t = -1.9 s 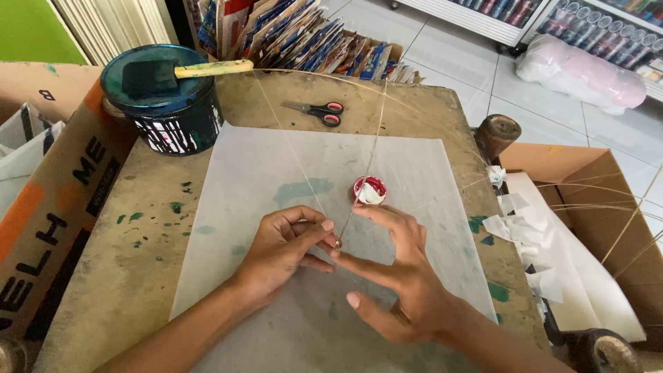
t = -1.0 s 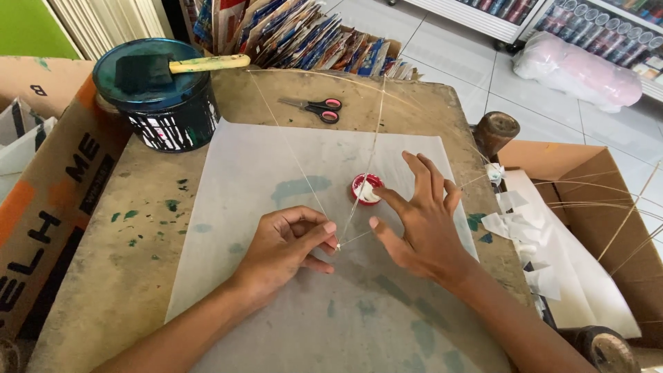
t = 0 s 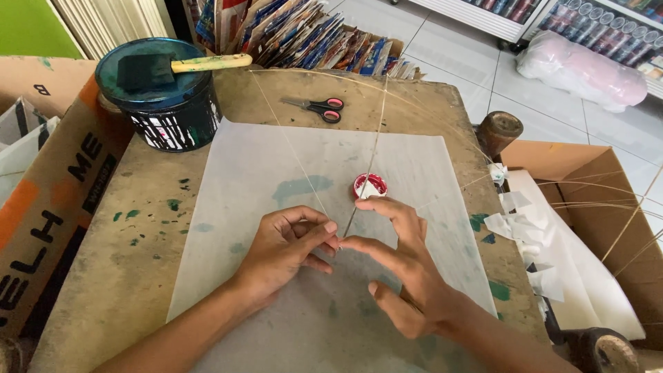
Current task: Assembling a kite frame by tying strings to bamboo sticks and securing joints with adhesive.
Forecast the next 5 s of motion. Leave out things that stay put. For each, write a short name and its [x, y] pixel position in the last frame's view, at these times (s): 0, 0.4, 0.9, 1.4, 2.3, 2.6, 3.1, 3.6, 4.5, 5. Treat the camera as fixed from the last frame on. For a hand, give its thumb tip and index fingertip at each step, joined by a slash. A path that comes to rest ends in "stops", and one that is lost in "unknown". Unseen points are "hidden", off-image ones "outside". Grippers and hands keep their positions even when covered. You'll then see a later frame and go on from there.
right hand: [368, 279]/[335, 240] [369, 289]/[336, 258] [373, 288]/[338, 254] [377, 269]/[349, 232] [376, 255]/[350, 214] [385, 214]/[370, 176] [386, 238]/[362, 209] [377, 266]/[346, 243] [387, 256]/[371, 208] [413, 170]/[411, 152]

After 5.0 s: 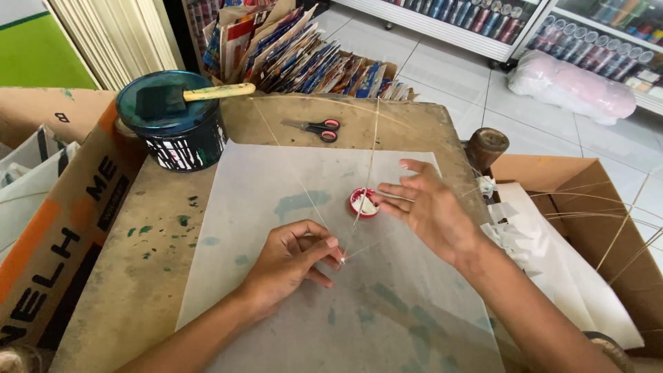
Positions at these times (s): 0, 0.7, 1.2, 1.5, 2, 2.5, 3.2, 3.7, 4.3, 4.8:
bamboo and string kite frame: [371, 166] [387, 167] [412, 184] [414, 189] [379, 214] [365, 230] [326, 227] [307, 227] [303, 243] [313, 250]
left hand: [339, 239]/[337, 248] [348, 260]/[342, 268] [363, 285]/[354, 293] [357, 303]/[350, 305] outside/[341, 362] [318, 255]/[316, 254] [310, 124]/[327, 132] [284, 126]/[326, 133] [264, 129]/[282, 178] [332, 154]/[328, 149]
right hand: [400, 183]/[400, 167] [437, 162]/[416, 152] [459, 197]/[439, 178] [458, 212]/[441, 182] [419, 269]/[405, 221] [403, 288]/[389, 234] [375, 285]/[351, 244] [398, 192]/[422, 147] [408, 180]/[431, 145] [406, 179]/[431, 145]

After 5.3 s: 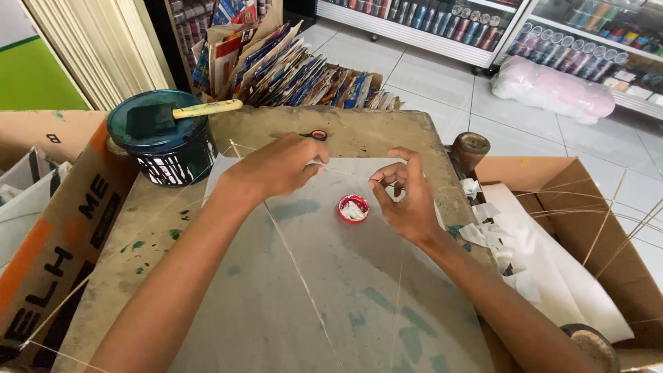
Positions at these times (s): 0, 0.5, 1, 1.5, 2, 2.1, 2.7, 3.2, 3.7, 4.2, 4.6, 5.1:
bamboo and string kite frame: [292, 259] [278, 261] [265, 271] [267, 271] [264, 277] [264, 277] [253, 276] stops
left hand: [315, 167]/[323, 170] [312, 175]/[314, 179] [305, 190]/[315, 184] [313, 186]/[321, 185] [307, 189]/[317, 186] [307, 190]/[318, 187] [304, 188]/[321, 191] [301, 183]/[324, 188] stops
right hand: [376, 184]/[390, 153] [363, 188]/[375, 153] [362, 192]/[369, 156] [387, 194]/[366, 194] [378, 213]/[358, 216] [376, 213]/[356, 217] [392, 194]/[370, 188] [397, 191]/[379, 190] [398, 191]/[380, 189] [397, 192]/[377, 189] stops

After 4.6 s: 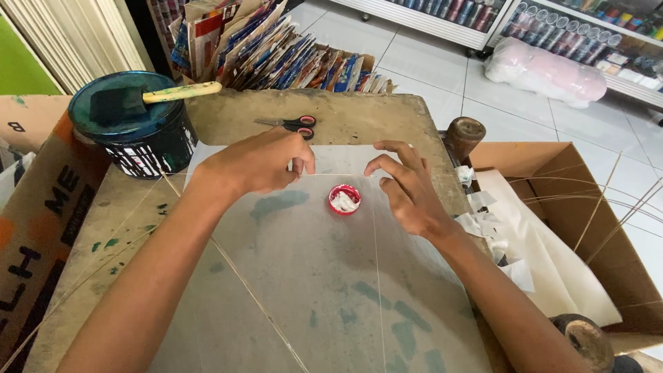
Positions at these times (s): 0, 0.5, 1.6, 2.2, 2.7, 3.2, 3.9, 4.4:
bamboo and string kite frame: [237, 273] [236, 272] [237, 272] [230, 270] [226, 269] [229, 271] [215, 273] [222, 275]
left hand: [290, 173]/[316, 174] [291, 173]/[316, 174] [293, 173]/[319, 175] [286, 170]/[309, 170] [285, 169]/[302, 170] [286, 170]/[304, 170] [265, 165]/[282, 166] [270, 168]/[287, 170]
right hand: [388, 183]/[369, 179] [389, 186]/[366, 181] [380, 193]/[351, 182] [392, 185]/[363, 181] [397, 183]/[372, 177] [383, 196]/[355, 181] [386, 208]/[359, 204] [390, 202]/[364, 192]

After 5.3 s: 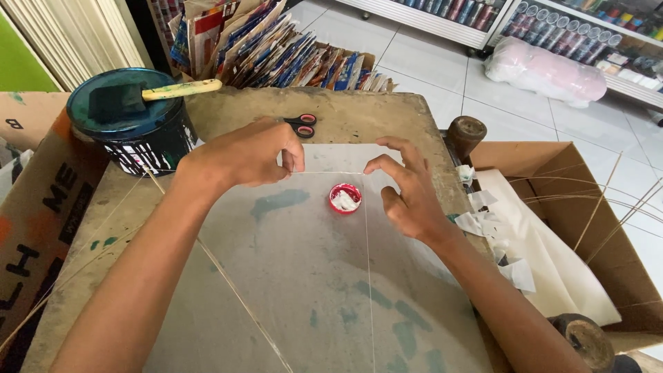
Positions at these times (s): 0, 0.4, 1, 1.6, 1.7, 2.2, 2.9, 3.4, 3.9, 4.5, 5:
bamboo and string kite frame: [222, 274] [221, 273] [225, 272] [262, 267] [267, 265] [317, 246] [364, 230] [383, 254] [382, 245] [392, 248] [405, 250]
left hand: [281, 171]/[297, 173] [278, 171]/[292, 173] [282, 172]/[298, 174] [321, 182]/[329, 185] [326, 181]/[333, 184] [350, 115]/[360, 113] [293, 168]/[297, 167] [288, 145]/[277, 158] [297, 134]/[292, 143] [314, 135]/[303, 144] [327, 146]/[313, 149]
right hand: [396, 196]/[366, 178] [396, 194]/[369, 176] [394, 195]/[372, 183] [361, 188]/[357, 133] [363, 186]/[359, 128] [406, 174]/[413, 119] [490, 211]/[493, 156] [516, 261]/[512, 194] [477, 236]/[483, 174] [337, 160]/[319, 121] [350, 157]/[329, 121]

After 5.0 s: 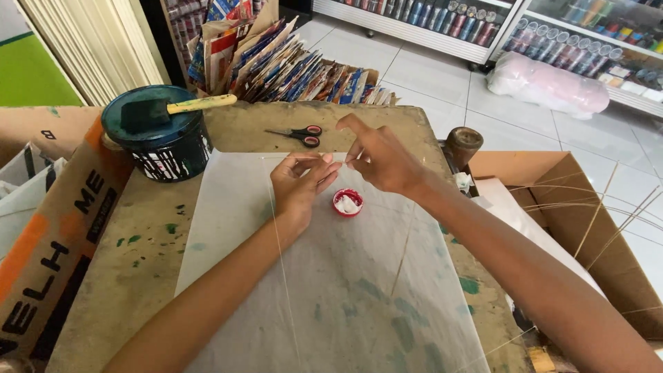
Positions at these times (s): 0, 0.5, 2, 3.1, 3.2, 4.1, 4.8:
bamboo and string kite frame: [404, 249] [394, 250] [418, 266] [426, 261] stops
left hand: [331, 153]/[319, 156] [292, 161]/[288, 156] [296, 171]/[293, 164] [302, 176]/[291, 161] stops
right hand: [352, 163]/[333, 130] [344, 161]/[320, 134] [375, 208]/[354, 203] [341, 172]/[314, 155] [336, 173]/[308, 157] [330, 176]/[297, 163] [333, 176]/[300, 165]

